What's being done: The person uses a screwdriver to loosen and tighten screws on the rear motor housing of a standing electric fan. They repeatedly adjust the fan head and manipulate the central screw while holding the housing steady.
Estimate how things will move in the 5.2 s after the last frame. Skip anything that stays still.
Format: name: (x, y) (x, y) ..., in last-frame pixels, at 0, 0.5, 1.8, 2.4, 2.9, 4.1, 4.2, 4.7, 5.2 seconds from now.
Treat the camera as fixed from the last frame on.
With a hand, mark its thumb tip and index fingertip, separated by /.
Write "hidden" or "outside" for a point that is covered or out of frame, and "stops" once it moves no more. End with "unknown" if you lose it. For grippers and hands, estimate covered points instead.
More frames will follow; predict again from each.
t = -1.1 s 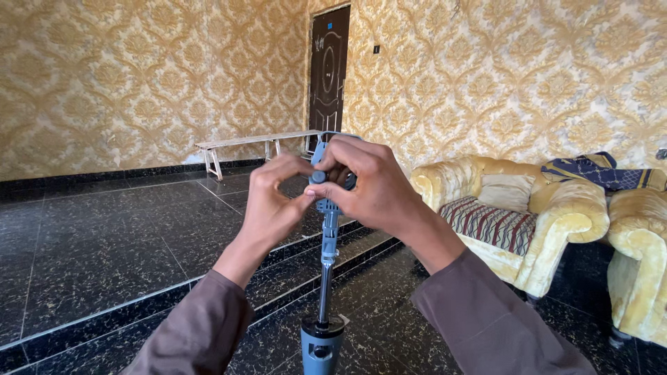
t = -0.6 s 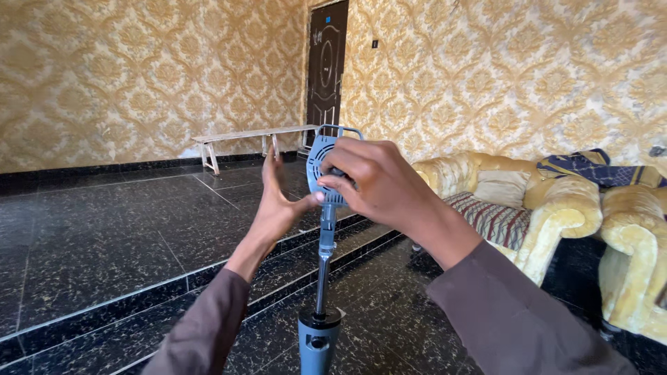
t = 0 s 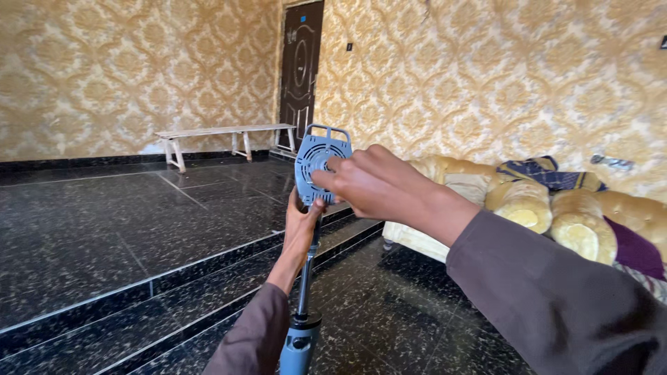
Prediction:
blue-grey standing fan with motor housing: (320, 170) (321, 168) (323, 173) (319, 171) (319, 173) (321, 168) (323, 168) (333, 171) (323, 168)
left hand: (324, 197)/(307, 181) (321, 200)/(293, 184) (332, 208)/(295, 187) (329, 204)/(299, 182) (332, 210)/(311, 184) (336, 208)/(296, 176) (337, 209)/(302, 178) (345, 202)/(296, 176) (341, 197)/(306, 172)
right hand: (350, 193)/(326, 179) (332, 177)/(342, 175) (350, 192)/(332, 185) (347, 190)/(320, 175) (333, 188)/(321, 175) (340, 190)/(339, 184) (342, 187)/(347, 191) (367, 189)/(342, 189) (351, 201)/(340, 186)

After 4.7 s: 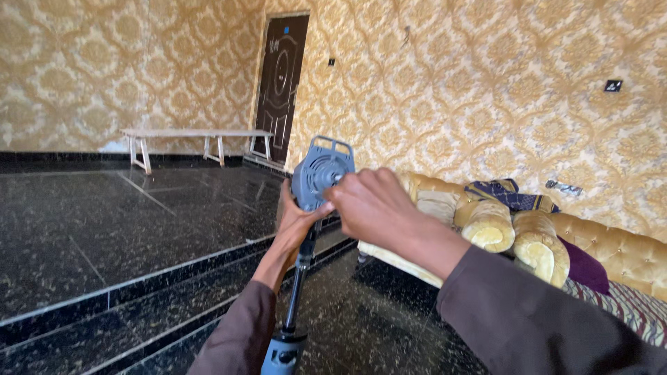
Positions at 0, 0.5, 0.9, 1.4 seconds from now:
left hand: (335, 211)/(282, 182) (332, 205)/(294, 178) (333, 206)/(295, 177) (335, 206)/(288, 179)
right hand: (361, 198)/(335, 197) (346, 210)/(334, 194) (350, 193)/(331, 182) (340, 201)/(327, 193)

